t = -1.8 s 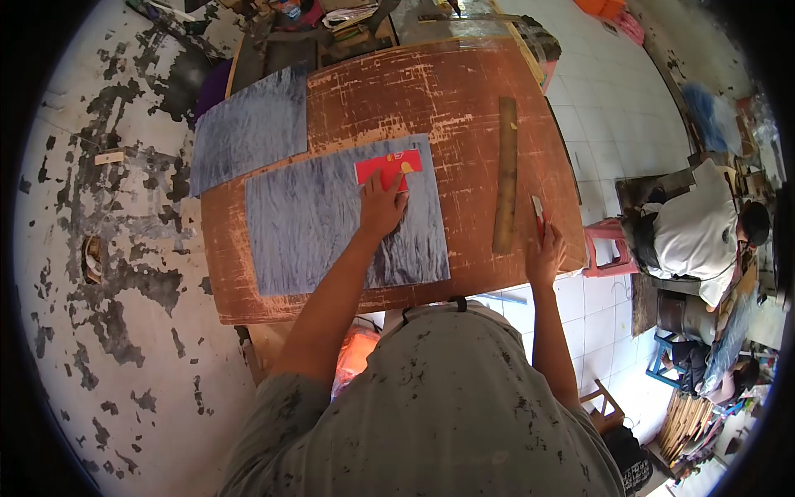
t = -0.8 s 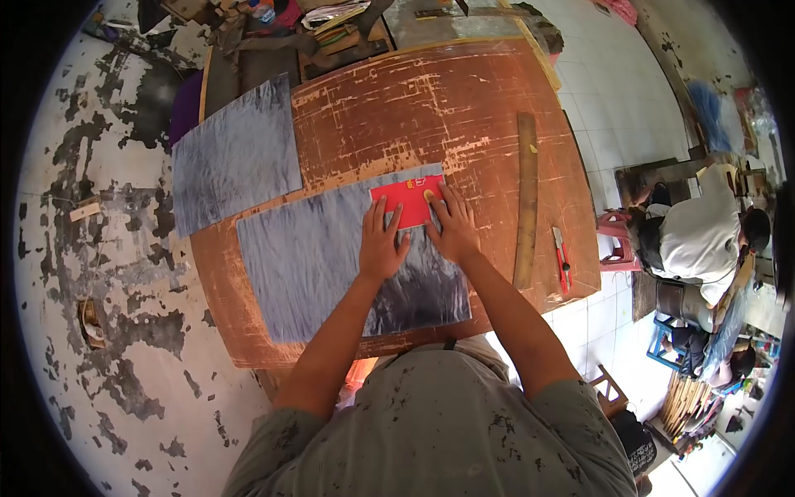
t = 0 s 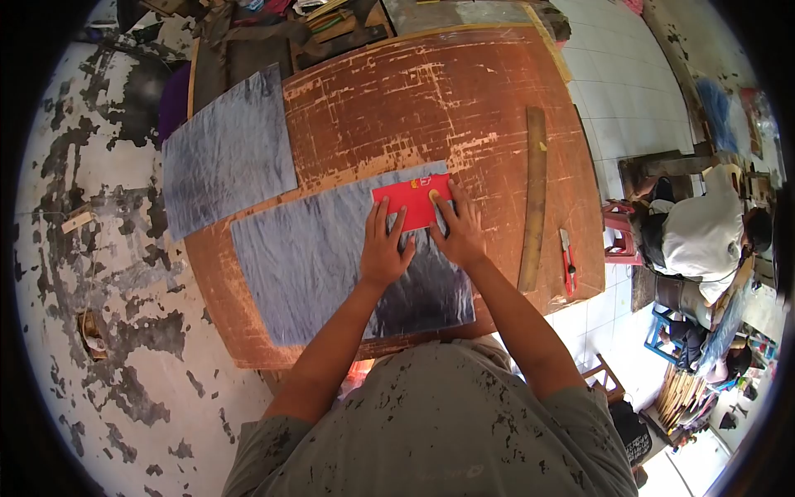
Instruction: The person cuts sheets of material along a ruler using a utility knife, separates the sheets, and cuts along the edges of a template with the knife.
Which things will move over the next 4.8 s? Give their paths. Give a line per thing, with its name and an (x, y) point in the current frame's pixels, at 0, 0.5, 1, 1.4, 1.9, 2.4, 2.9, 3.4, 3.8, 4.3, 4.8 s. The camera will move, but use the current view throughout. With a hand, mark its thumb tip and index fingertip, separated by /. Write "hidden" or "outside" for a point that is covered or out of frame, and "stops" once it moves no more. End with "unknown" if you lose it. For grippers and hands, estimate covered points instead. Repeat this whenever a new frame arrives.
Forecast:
right hand: (433, 223)/(434, 193) (434, 223)/(436, 193) (433, 222)/(435, 193) (433, 222)/(434, 193) (434, 222)/(436, 194) (481, 266)/(491, 242) (485, 289)/(496, 270) stops

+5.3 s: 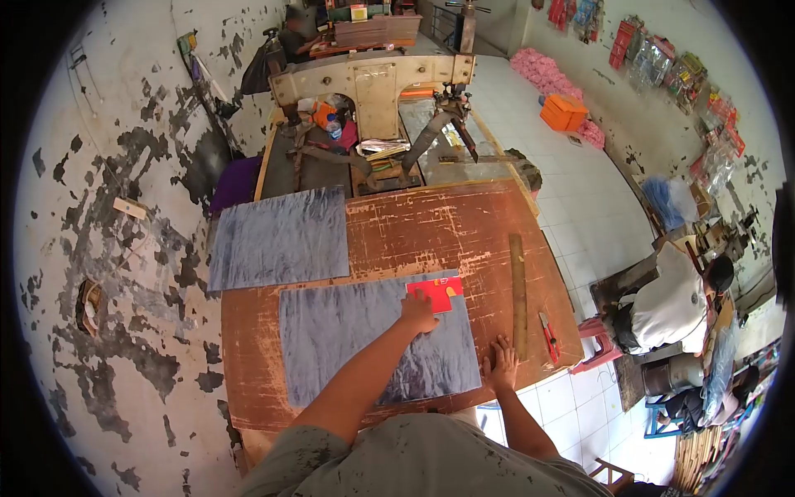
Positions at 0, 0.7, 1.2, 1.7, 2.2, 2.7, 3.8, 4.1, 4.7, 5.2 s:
right hand: (486, 359)/(493, 342) (485, 360)/(493, 343) (485, 360)/(493, 343) (485, 359)/(494, 343) (504, 355)/(513, 341) (539, 348)/(559, 337) stops

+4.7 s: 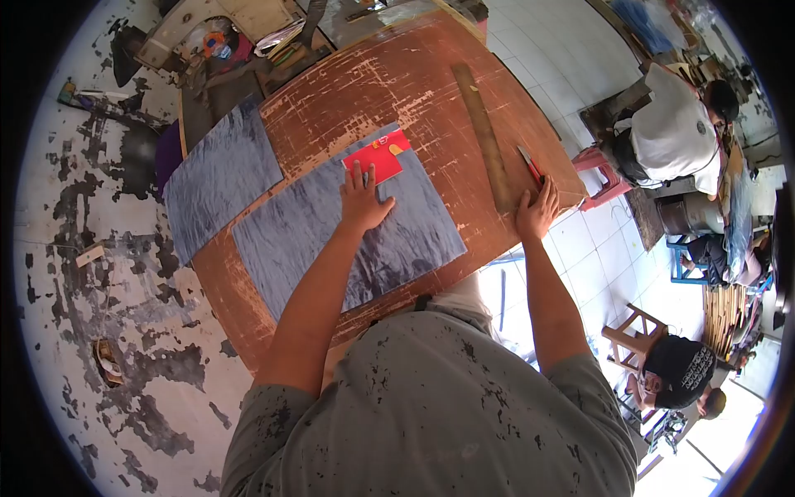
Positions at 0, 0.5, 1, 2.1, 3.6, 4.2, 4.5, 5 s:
red cardboard template: (376, 159) (373, 171) (370, 183) (333, 228) stops
red utility knife: (532, 169) (532, 169) (532, 169) (532, 169) (526, 163) (506, 162) (508, 168) (531, 239)
long brownish ruler: (484, 137) (484, 137) (484, 137) (484, 137) (484, 137) (481, 126) (483, 132) (497, 186)
right hand: (528, 192)/(550, 176) (528, 192)/(549, 175) (528, 192)/(550, 176) (527, 196)/(549, 177) (535, 184)/(539, 171) (492, 190)/(512, 180) (499, 198)/(515, 183) (513, 253)/(523, 257)

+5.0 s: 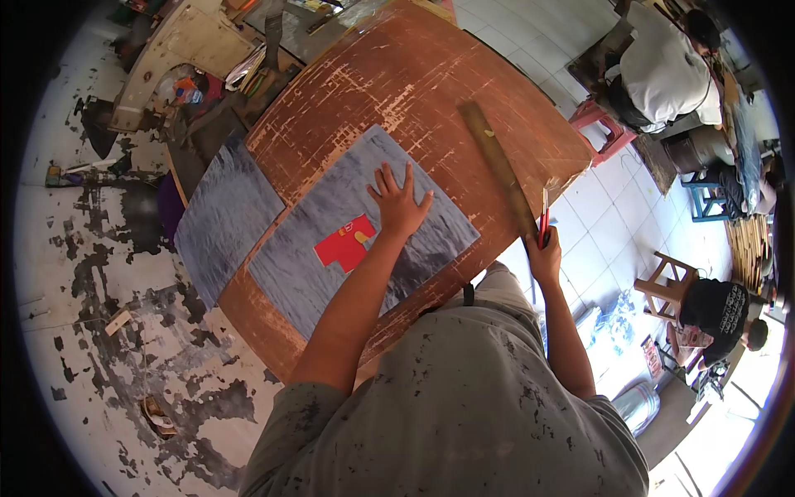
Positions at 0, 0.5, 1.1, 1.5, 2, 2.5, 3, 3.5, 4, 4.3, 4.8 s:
red cardboard template: (345, 244) (345, 244) (347, 243) (389, 257) (425, 260) (442, 243) (435, 233) stops
red utility knife: (544, 217) (543, 221) (522, 175) (512, 180) (506, 179) (456, 195) (448, 181) stops
long brownish ruler: (499, 169) (498, 173) (483, 134) stops
left hand: (430, 191)/(407, 163) (439, 211)/(434, 182) (366, 247)/(343, 230) (401, 274)/(379, 254) (438, 281)/(415, 263) (451, 268)/(434, 246) (446, 258)/(426, 238) (445, 260)/(425, 239) stops
right hand: (529, 234)/(540, 235) (528, 237)/(539, 236) (517, 193)/(526, 186) (511, 192)/(520, 184) (506, 192)/(515, 181) (465, 215)/(470, 204) (456, 205)/(463, 195) (449, 201)/(464, 187) stops

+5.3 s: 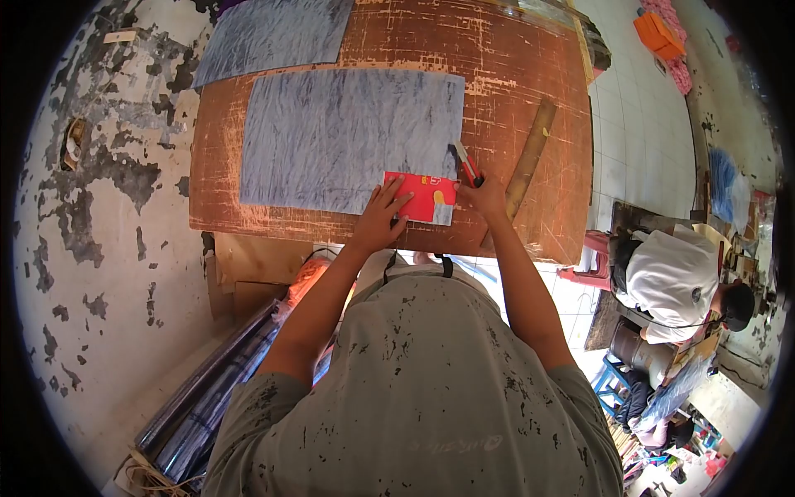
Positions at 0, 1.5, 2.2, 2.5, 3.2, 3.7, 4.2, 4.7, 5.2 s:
red utility knife: (468, 164) (466, 165) (467, 165) (467, 164) (471, 166) (399, 164) (375, 169) stops
right hand: (455, 186)/(473, 182) (453, 186)/(471, 183) (454, 186)/(473, 184) (454, 186)/(471, 185) (461, 175)/(470, 175) (397, 166)/(388, 158) (380, 174)/(385, 171) stops

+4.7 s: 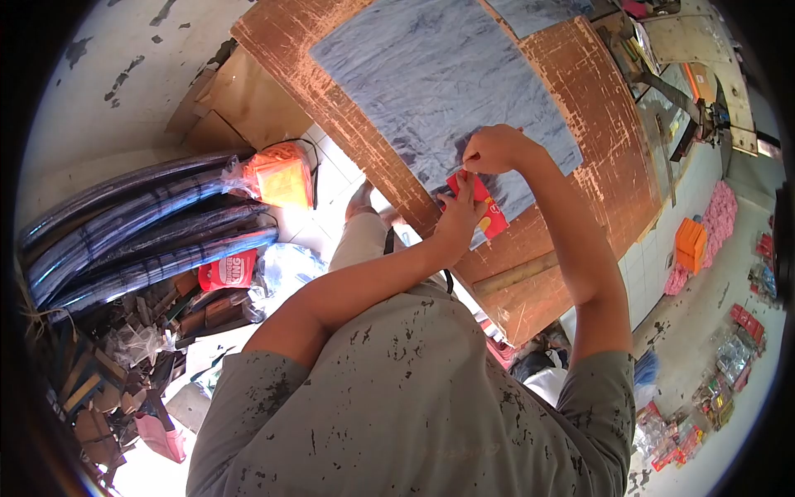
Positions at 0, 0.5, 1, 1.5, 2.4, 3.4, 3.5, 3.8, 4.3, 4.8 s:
red utility knife: (472, 159) (472, 159) (472, 158) (472, 159) (472, 160) (477, 154) (484, 149) (492, 162) (477, 163) (476, 162)

